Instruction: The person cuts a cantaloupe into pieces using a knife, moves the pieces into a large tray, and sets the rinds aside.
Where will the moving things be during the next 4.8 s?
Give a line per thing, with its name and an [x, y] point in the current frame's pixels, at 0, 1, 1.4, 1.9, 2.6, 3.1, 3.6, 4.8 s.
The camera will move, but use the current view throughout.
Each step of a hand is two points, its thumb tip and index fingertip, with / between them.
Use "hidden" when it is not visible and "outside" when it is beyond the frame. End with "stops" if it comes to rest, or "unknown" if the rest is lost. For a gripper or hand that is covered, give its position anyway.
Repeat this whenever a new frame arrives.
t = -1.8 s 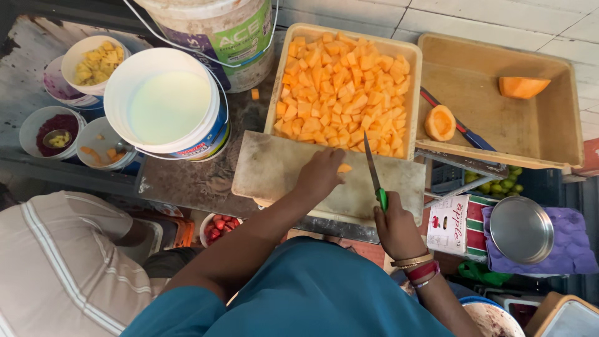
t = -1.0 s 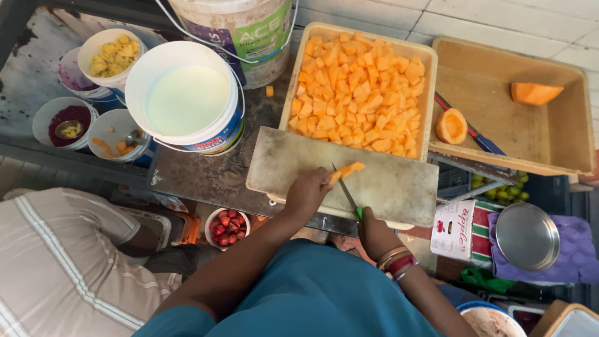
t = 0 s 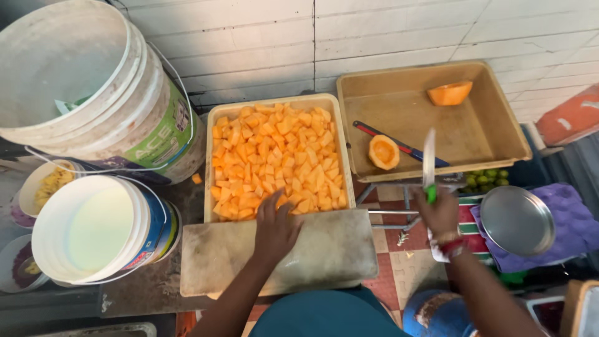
green-handled knife: [429, 168] [439, 104] [436, 90] [309, 201] [297, 253] [308, 250] [312, 250] [289, 251]
large peeled cantaloupe half: [450, 93] [466, 103] [424, 121] [309, 213] [288, 244] [289, 242] [293, 231] [294, 226]
left hand: [301, 220]/[289, 202] [304, 228]/[288, 215] [303, 224]/[287, 210] [288, 230]/[284, 217] [278, 251]/[263, 240] [277, 248]/[260, 237] [267, 245]/[254, 230] [265, 242]/[253, 232]
right hand: [416, 190]/[422, 197] [441, 112]/[457, 118] [423, 116]/[434, 118] [314, 234]/[321, 219] [312, 284]/[315, 272] [329, 278]/[335, 271] [321, 279]/[327, 271] [305, 274]/[307, 264]

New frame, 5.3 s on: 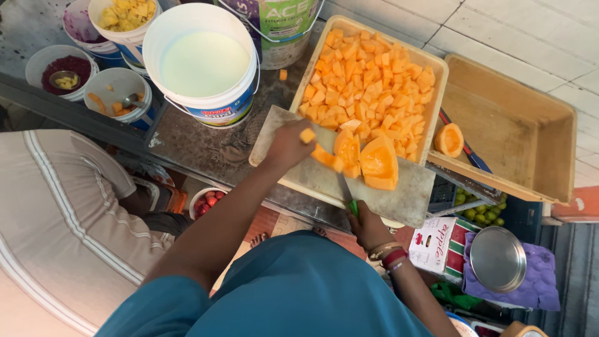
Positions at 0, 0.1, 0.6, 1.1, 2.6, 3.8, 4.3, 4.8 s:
green-handled knife: [346, 192] [349, 188] [333, 177] [328, 176] [411, 201] [350, 170] [339, 169] [378, 192]
large peeled cantaloupe half: [358, 157] [357, 156] [355, 161] [352, 157] [373, 164] [363, 161] [364, 161] [373, 168]
left hand: [315, 141]/[311, 128] [301, 143]/[294, 132] [316, 189]/[304, 163] [298, 180]/[292, 157] [374, 118]/[365, 98] [326, 172]/[325, 142] [319, 172]/[317, 154] [346, 177]/[348, 147]
right hand: [349, 212]/[354, 210] [349, 210]/[355, 208] [343, 205]/[348, 196] [332, 199]/[337, 192] [393, 229]/[400, 225] [354, 198]/[362, 190] [339, 203]/[346, 194] [372, 225]/[377, 221]

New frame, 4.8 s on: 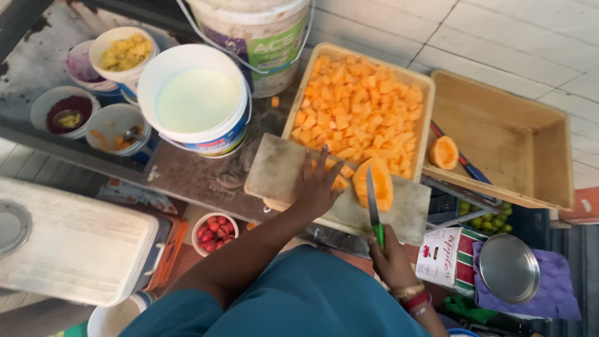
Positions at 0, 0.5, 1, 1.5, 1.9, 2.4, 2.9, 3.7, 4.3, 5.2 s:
green-handled knife: [373, 206] [427, 221] [406, 204] [373, 202] [380, 197] [365, 207] [361, 219] [340, 194] [325, 203] [415, 215]
large peeled cantaloupe half: [367, 183] [376, 182] [365, 190] [365, 192] [362, 191] [363, 190] [362, 195] [349, 191] [350, 188] [373, 193]
left hand: [341, 193]/[341, 164] [387, 138]/[400, 113] [360, 191]/[351, 173] [358, 184]/[347, 171] [354, 183]/[344, 173] [350, 183]/[341, 169] [329, 177]/[330, 159] [310, 210]/[306, 179] [305, 199]/[303, 182] [371, 186]/[374, 172]
right hand: [369, 240]/[374, 235] [408, 247]/[414, 245] [398, 233]/[402, 229] [375, 234]/[381, 228] [374, 236]/[381, 228] [362, 229]/[365, 224] [356, 245]/[361, 244] [342, 219]/[347, 211] [338, 227]/[342, 216] [398, 242]/[405, 236]

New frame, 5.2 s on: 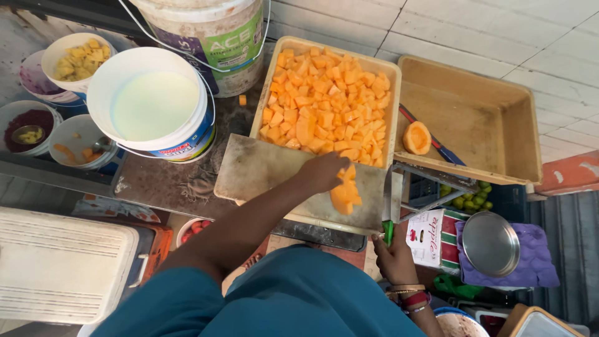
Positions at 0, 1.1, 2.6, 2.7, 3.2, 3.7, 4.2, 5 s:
green-handled knife: [388, 208] [307, 208] [343, 205] [367, 199] [399, 220] [412, 225] [410, 255] [337, 188]
large peeled cantaloupe half: [345, 190] [322, 180] [341, 185] [345, 186] hidden hidden hidden hidden
small peeled cantaloupe half: [416, 138] [416, 138] [416, 138] [416, 138] [416, 138] [405, 137] [373, 131] [297, 156]
left hand: [344, 183]/[346, 168] [293, 186]/[284, 181] [329, 197]/[326, 175] [338, 204]/[342, 180] [361, 138]/[359, 126] [391, 151]/[393, 136] [366, 134]/[364, 127] [308, 157]/[309, 146]
right hand: [373, 237]/[380, 230] [318, 230]/[321, 225] [351, 233]/[356, 226] [361, 230]/[368, 225] [386, 245]/[391, 246] [396, 240]/[400, 239] [394, 265]/[398, 267] [322, 224]/[330, 217]

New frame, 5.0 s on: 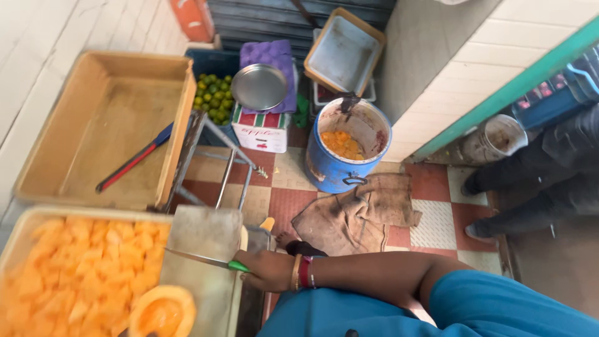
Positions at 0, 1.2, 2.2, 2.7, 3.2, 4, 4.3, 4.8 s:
green-handled knife: [208, 260] [196, 279] [234, 290] [221, 303] [246, 241] [231, 249] [230, 252] [248, 239]
small peeled cantaloupe half: [163, 314] [198, 296] [202, 313] [203, 308] [194, 267] [200, 266] [202, 279] [207, 260]
left hand: [165, 294]/[152, 286] [195, 328]/[173, 333] outside/[208, 336] outside [200, 266]/[159, 264] [221, 280]/[188, 281] [227, 294]/[201, 297] [192, 317]/[176, 322]
right hand: [248, 279]/[241, 265] [248, 285]/[241, 273] [257, 285]/[250, 276] [252, 295]/[244, 287] [274, 260]/[274, 251] [259, 247]/[253, 242] [260, 246]/[256, 240] [273, 233]/[265, 221]

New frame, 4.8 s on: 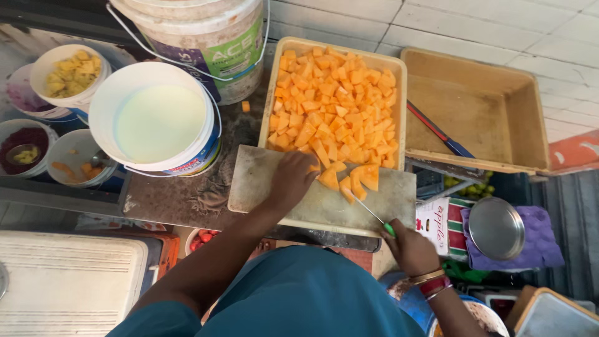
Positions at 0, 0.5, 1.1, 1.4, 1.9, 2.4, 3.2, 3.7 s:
green-handled knife: [373, 213] [351, 151] [418, 163] [486, 191] [536, 188] [499, 153] [409, 160] [397, 160]
grey rectangular cutting board: [322, 192] [338, 194] [342, 196] [391, 178] [482, 140] [479, 119] [461, 121] [461, 121]
small peeled cantaloupe half: [351, 180] [360, 138] hidden hidden hidden hidden hidden hidden
left hand: [318, 174]/[315, 163] [262, 161]/[247, 158] [250, 184]/[243, 179] [283, 131]/[288, 127] [282, 108]/[283, 105] [248, 120]/[244, 116] [266, 97]/[266, 90] [260, 106]/[254, 100]
right hand: [384, 235]/[391, 227] [359, 157]/[368, 155] [423, 191]/[418, 197] [464, 211]/[466, 201] [499, 185]/[514, 186] [485, 166]/[489, 163] [401, 186]/[399, 185] [399, 185]/[395, 183]

